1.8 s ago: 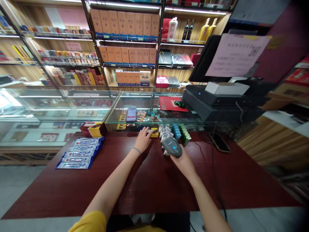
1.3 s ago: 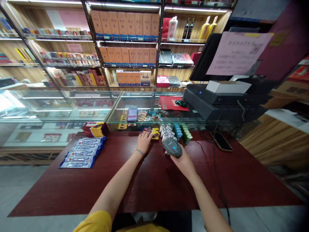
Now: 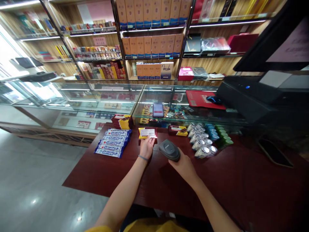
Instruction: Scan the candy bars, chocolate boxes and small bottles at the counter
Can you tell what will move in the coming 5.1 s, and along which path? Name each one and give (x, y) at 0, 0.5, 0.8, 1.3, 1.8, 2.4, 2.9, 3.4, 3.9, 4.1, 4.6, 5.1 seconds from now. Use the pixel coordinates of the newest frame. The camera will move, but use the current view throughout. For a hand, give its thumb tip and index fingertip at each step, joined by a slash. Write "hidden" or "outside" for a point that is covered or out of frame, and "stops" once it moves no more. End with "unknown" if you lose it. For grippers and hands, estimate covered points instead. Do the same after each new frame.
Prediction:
gray handheld barcode scanner: (170, 150) (172, 147) (172, 146) (169, 146) (170, 145) (200, 148) (219, 154) (219, 154) (189, 150) (179, 150) (174, 151) (174, 150)
maroon and yellow chocolate box: (148, 133) (151, 132) (141, 124) (124, 118) (125, 117) (122, 116) stops
maroon and yellow chocolate box: (178, 129) (178, 129) (178, 129) (178, 129) (178, 129) (178, 129) (183, 129) (181, 129) (149, 133) stops
left hand: (149, 136)/(147, 131) (151, 135)/(148, 135) (139, 131)/(139, 128) (122, 121)/(125, 120) (124, 125)/(126, 118) (159, 131)/(163, 126) (181, 136)/(185, 130) (175, 134)/(179, 130) (149, 134)/(145, 133) stops
right hand: (170, 158)/(170, 151) (173, 155)/(175, 149) (172, 153)/(174, 148) (169, 153)/(171, 148) (170, 151)/(172, 148) (198, 156)/(201, 145) (217, 161)/(220, 151) (216, 161)/(219, 153) (189, 157)/(191, 149) (179, 158)/(181, 147) (175, 160)/(176, 152) (175, 159)/(176, 151)

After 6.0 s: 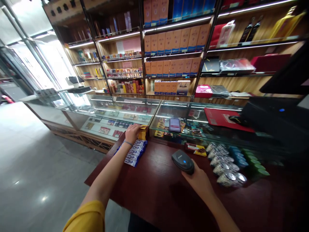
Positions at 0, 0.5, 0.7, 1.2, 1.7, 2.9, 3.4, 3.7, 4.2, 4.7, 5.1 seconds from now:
gray handheld barcode scanner: (183, 162) (184, 161) (187, 161) (214, 171) (249, 184) (233, 176) (202, 167) (191, 169) (191, 170) (191, 166) (189, 164)
maroon and yellow chocolate box: (196, 148) (196, 148) (196, 148) (196, 148) (201, 148) (178, 147) (163, 144) (163, 144) (162, 144) (162, 145) (145, 129)
left hand: (140, 129)/(143, 127) (143, 134)/(145, 128) (143, 134)/(145, 127) (168, 143)/(171, 137) (201, 158)/(204, 150) (175, 145)/(174, 144) (162, 146)/(159, 145) (161, 146)/(159, 145) (161, 146)/(158, 145) (159, 144)/(157, 143) (142, 135)/(143, 130)
right hand: (183, 170)/(184, 163) (185, 168)/(185, 162) (187, 169)/(187, 161) (213, 179)/(214, 168) (246, 192)/(248, 181) (229, 184)/(233, 174) (201, 175)/(204, 167) (193, 180)/(194, 168) (192, 180)/(194, 171) (192, 175)/(194, 167) (190, 172)/(191, 166)

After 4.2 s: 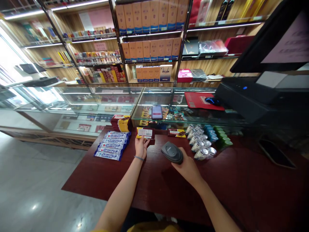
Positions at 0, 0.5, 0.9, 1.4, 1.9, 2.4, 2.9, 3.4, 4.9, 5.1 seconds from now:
gray handheld barcode scanner: (172, 153) (172, 149) (170, 148) (169, 148) (169, 148) (181, 150) (206, 154) (214, 156) (172, 153) (170, 155)
maroon and yellow chocolate box: (145, 133) (144, 134) (123, 121) (123, 119) (124, 118) (121, 117) stops
maroon and yellow chocolate box: (177, 133) (177, 133) (177, 133) (177, 133) (177, 133) (177, 133) (177, 133) (180, 133) (144, 132) (145, 132)
left hand: (144, 135)/(142, 135) (141, 134)/(140, 133) (121, 127)/(122, 122) (120, 122)/(125, 118) (124, 125)/(126, 118) (139, 127)/(140, 121) (178, 140)/(179, 131) (183, 140)/(182, 134) (144, 135)/(141, 135) (144, 135)/(141, 135)
right hand: (173, 161)/(175, 153) (173, 157)/(174, 150) (171, 155)/(172, 149) (171, 155)/(171, 149) (170, 155)/(171, 150) (181, 157)/(182, 151) (204, 162)/(207, 151) (211, 163)/(214, 156) (174, 160)/(177, 146) (171, 163)/(171, 153)

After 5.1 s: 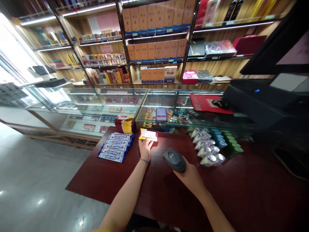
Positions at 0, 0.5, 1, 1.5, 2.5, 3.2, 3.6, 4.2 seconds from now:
gray handheld barcode scanner: (174, 160) (177, 158) (180, 155) (177, 153) (185, 155) (243, 186) (248, 189) (215, 173)
maroon and yellow chocolate box: (148, 135) (148, 134) (143, 132) (125, 118) stops
small clear bottle with silver cap: (208, 160) (208, 160) (208, 160) (208, 160) (208, 160) (207, 159) (209, 161) (167, 149)
left hand: (148, 137)/(145, 137) (147, 137)/(145, 138) (139, 133)/(138, 131) (122, 123)/(122, 118) (134, 128)/(134, 121) (210, 166)/(206, 151) (213, 168)/(211, 157) (166, 150)/(163, 139)
right hand: (175, 168)/(175, 158) (178, 166)/(179, 159) (180, 162)/(181, 156) (176, 161)/(178, 155) (184, 163)/(185, 156) (241, 196)/(240, 183) (248, 200)/(246, 187) (213, 182)/(214, 169)

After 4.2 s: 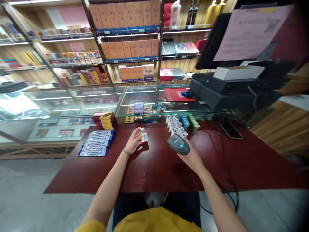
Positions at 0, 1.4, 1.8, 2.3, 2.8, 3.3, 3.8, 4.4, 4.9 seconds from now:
gray handheld barcode scanner: (179, 144) (144, 134) (144, 134) (146, 133) (175, 139) (203, 142) (200, 144) (165, 146) (164, 144)
small clear bottle with silver cap: (144, 135) (121, 124) (122, 122) stops
small clear bottle with silver cap: (173, 132) (173, 132) (173, 132) (173, 132) (174, 133) (176, 134) (167, 133) (146, 136) (146, 135)
left hand: (143, 135)/(141, 128) (123, 127)/(120, 121) (124, 124)/(120, 119) (126, 126)/(120, 119) (154, 131)/(149, 124) (177, 138)/(175, 127) (170, 136)/(163, 128) (145, 136)/(144, 128) (145, 135)/(141, 127)
right hand: (177, 151)/(178, 142) (146, 139)/(146, 133) (146, 140)/(145, 131) (148, 139)/(146, 132) (174, 146)/(175, 134) (200, 150)/(200, 141) (198, 151)/(199, 143) (166, 153)/(166, 145) (165, 152)/(166, 145)

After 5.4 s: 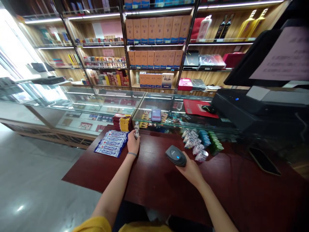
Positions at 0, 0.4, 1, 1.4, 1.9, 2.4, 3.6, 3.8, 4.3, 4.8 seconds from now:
gray handheld barcode scanner: (176, 156) (174, 155) (175, 155) (179, 157) (210, 168) (237, 177) (176, 155) (168, 157) (170, 156) (174, 157)
small clear bottle with silver cap: (202, 156) (202, 156) (202, 156) (202, 156) (202, 156) (202, 155) (151, 141) (149, 139) (146, 137) (146, 132)
left hand: (138, 137)/(136, 131) (138, 132)/(136, 127) (139, 132)/(134, 124) (141, 131)/(135, 125) (176, 143)/(169, 134) (208, 164)/(205, 151) (149, 139)/(149, 133) (147, 138)/(147, 132) (147, 139)/(143, 131) (146, 134)/(147, 128)
right hand: (177, 164)/(177, 156) (176, 163)/(175, 155) (176, 163)/(176, 154) (180, 165)/(180, 156) (209, 176)/(209, 167) (236, 187)/(236, 173) (176, 163)/(177, 151) (170, 164)/(170, 153) (171, 163)/(172, 155) (175, 164)/(176, 156)

